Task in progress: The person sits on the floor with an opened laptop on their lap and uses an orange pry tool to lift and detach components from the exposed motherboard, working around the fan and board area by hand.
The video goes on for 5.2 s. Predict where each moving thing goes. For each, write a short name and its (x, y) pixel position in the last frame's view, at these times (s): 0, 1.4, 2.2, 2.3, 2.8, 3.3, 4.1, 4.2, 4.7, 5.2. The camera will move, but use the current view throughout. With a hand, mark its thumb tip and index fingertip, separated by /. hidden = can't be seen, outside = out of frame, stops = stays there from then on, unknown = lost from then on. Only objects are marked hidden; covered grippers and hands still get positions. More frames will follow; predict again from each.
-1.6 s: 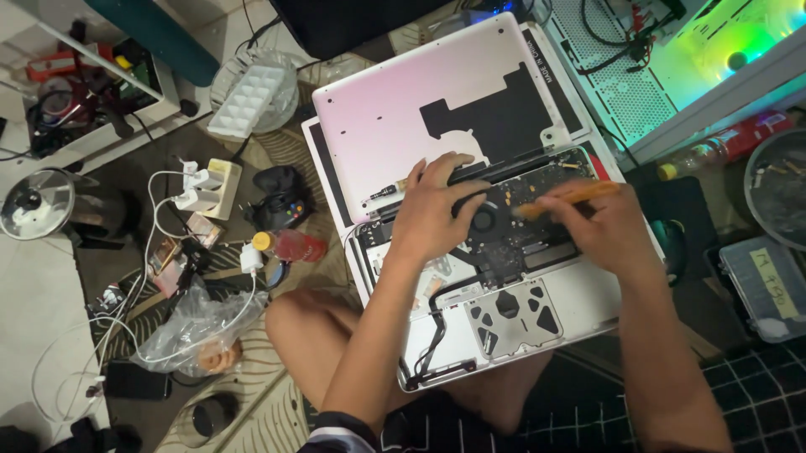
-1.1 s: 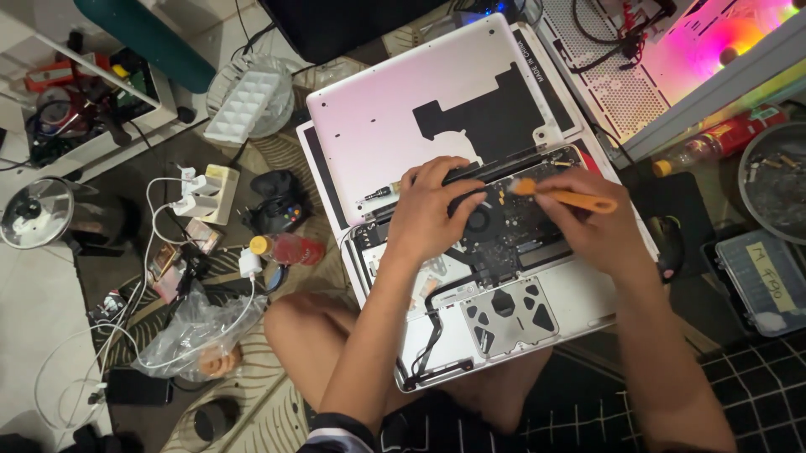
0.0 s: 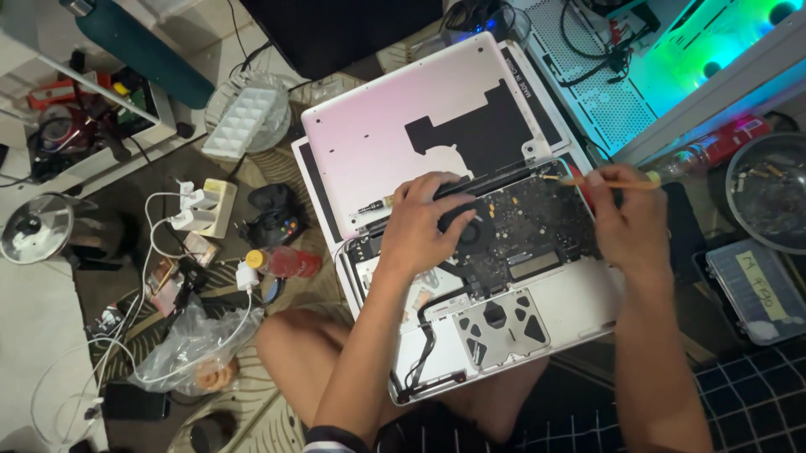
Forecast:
small orange-handled brush: (607, 184) (631, 238) (544, 257) (540, 263) (517, 277) (492, 303) (477, 309) (474, 309) (487, 306) (480, 297)
right hand: (597, 182)/(592, 178) (605, 246)/(601, 236) (520, 261)/(520, 259) (516, 272)/(514, 276) (498, 283)/(488, 280) (513, 305)/(486, 285) (493, 316)/(489, 297) (488, 316)/(483, 299) (494, 314)/(483, 300) (480, 305)/(472, 281)

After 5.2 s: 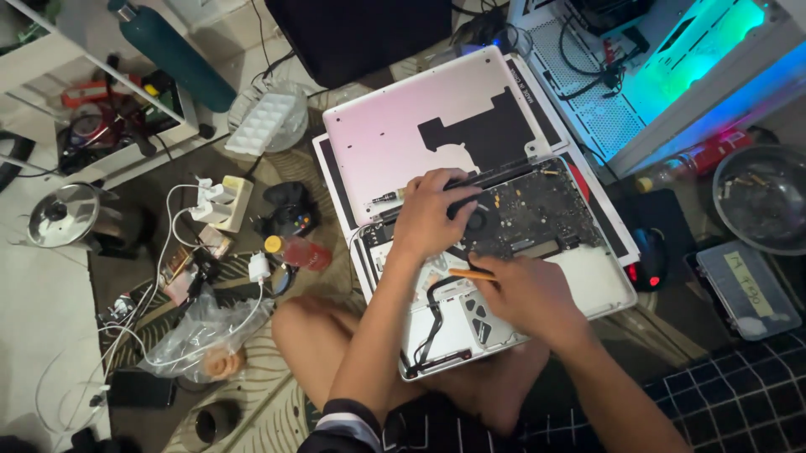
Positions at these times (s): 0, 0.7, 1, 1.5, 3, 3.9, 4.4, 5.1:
small orange-handled brush: (481, 276) (482, 272) (596, 206) (529, 182) (590, 169) (600, 176) (615, 191) (570, 219)
left hand: (474, 207)/(479, 197) (473, 205)/(477, 196) (475, 206)/(478, 196) (477, 208)/(479, 194) (472, 205)/(476, 195) (469, 205)/(474, 194) (469, 204)/(473, 195) (436, 180)/(439, 160)
right hand: (481, 282)/(474, 263) (484, 279)/(479, 260) (588, 194)/(559, 199) (510, 191)/(510, 185) (575, 171)/(564, 165) (583, 180)/(574, 171) (598, 195)/(591, 198) (547, 226)/(537, 224)

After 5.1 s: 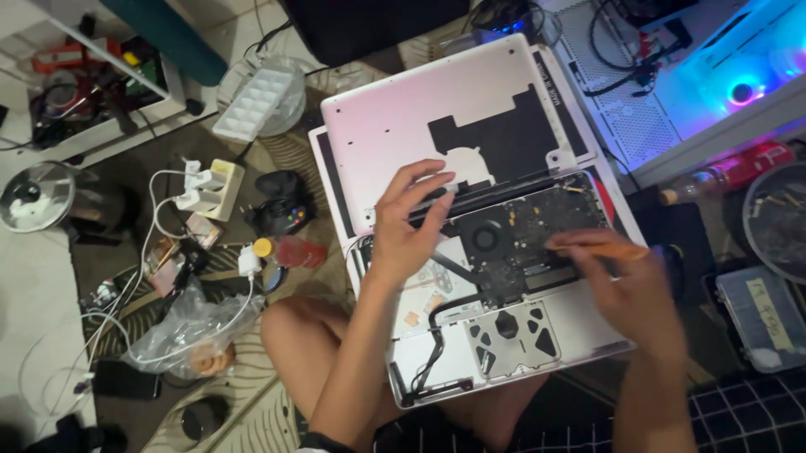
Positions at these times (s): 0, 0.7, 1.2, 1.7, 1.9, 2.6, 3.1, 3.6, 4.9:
small orange-handled brush: (600, 250) (549, 273) (551, 276) (569, 256) (571, 244) (567, 198) (607, 191) (634, 188) (638, 246)
left hand: (450, 201)/(455, 177) (408, 219)/(408, 202) (410, 214)/(408, 203) (404, 216)/(404, 200) stops
right hand: (572, 256)/(561, 252) (533, 287)/(519, 286) (528, 286)/(524, 293) (551, 265)/(536, 272) (550, 253)/(536, 251) (543, 204)/(532, 195) (586, 192)/(572, 191) (614, 188)/(598, 191) (617, 253)/(602, 248)

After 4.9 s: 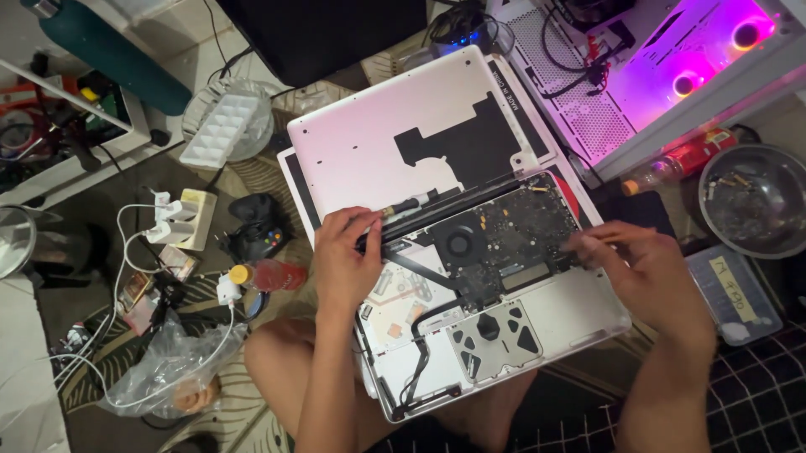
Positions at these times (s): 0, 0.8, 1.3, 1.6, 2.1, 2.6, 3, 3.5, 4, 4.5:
small orange-handled brush: (604, 239) (544, 249) (511, 271) (533, 263) (511, 261) (511, 259) (510, 264) (537, 249) (566, 233) (561, 234)
left hand: (378, 227)/(380, 218) (379, 227)/(384, 219) (380, 226)/(385, 219) (380, 226)/(383, 220) (375, 228)/(379, 220) (376, 225)/(380, 217) (475, 275)/(479, 260) (475, 268)/(472, 265) (476, 283)/(474, 278) (472, 278)/(472, 274)
right hand: (586, 248)/(572, 244) (521, 257)/(517, 258) (491, 285)/(490, 283) (506, 270)/(502, 267) (518, 271)/(501, 255) (500, 263)/(501, 258) (501, 270)/(500, 261) (549, 244)/(540, 233) (557, 240)/(550, 232) (545, 245)/(531, 238)

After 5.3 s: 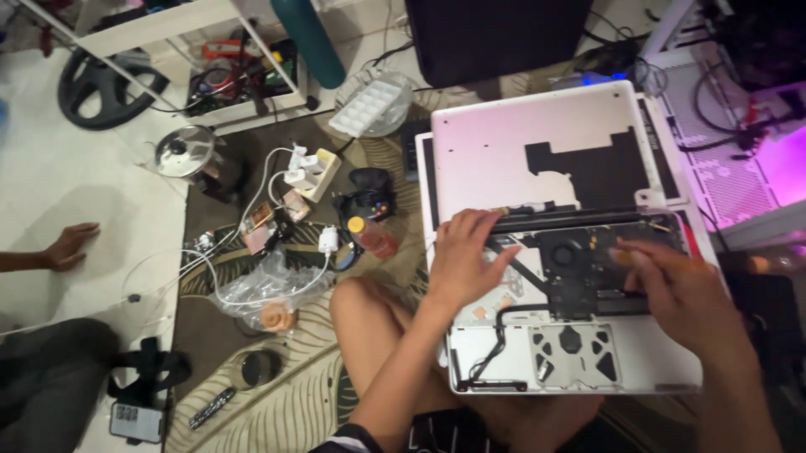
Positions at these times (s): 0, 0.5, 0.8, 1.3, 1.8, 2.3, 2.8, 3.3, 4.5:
small orange-handled brush: (652, 262) (673, 272) (735, 264) (673, 269) (606, 283) (612, 281) (614, 261) (648, 244) (665, 242)
left hand: (515, 250)/(501, 211) (521, 249)/(515, 223) (541, 250)/(533, 218) (540, 242)/(536, 221) (541, 237)/(538, 228) (516, 248)/(543, 234) (512, 255)/(540, 233) (513, 251)/(538, 232) (514, 251)/(543, 238)
right hand: (640, 262)/(620, 251) (646, 274)/(635, 250) (724, 260)/(722, 253) (646, 271)/(646, 269) (587, 290)/(579, 285) (593, 287)/(585, 277) (596, 267)/(596, 252) (631, 251)/(629, 233) (647, 249)/(646, 237)

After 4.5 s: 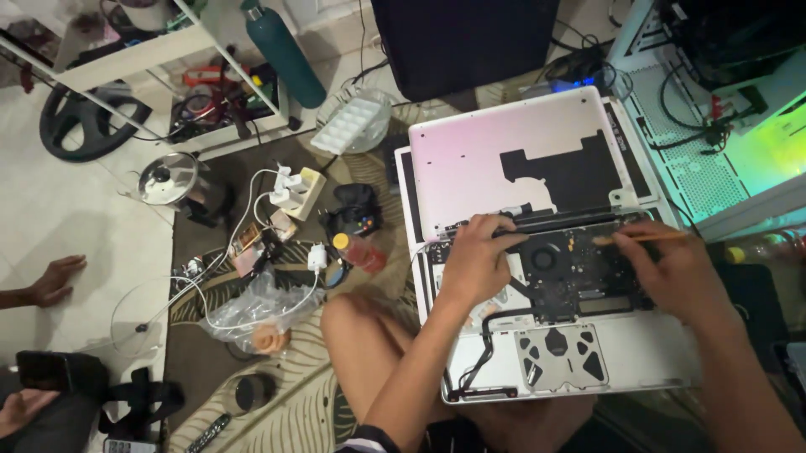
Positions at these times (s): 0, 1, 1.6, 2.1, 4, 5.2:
small orange-handled brush: (640, 238) (694, 236) (711, 232) (693, 230) (721, 267) (752, 258)
left hand: (497, 256)/(524, 241) (499, 249)/(521, 240) (501, 246)/(520, 237) (510, 247)/(528, 242) (620, 255)/(613, 235) (597, 271)/(626, 222)
right hand: (624, 245)/(622, 234) (678, 233)/(674, 231) (694, 233)/(690, 233) (669, 230)/(668, 221) (738, 250)/(721, 249) (722, 259)/(731, 272)

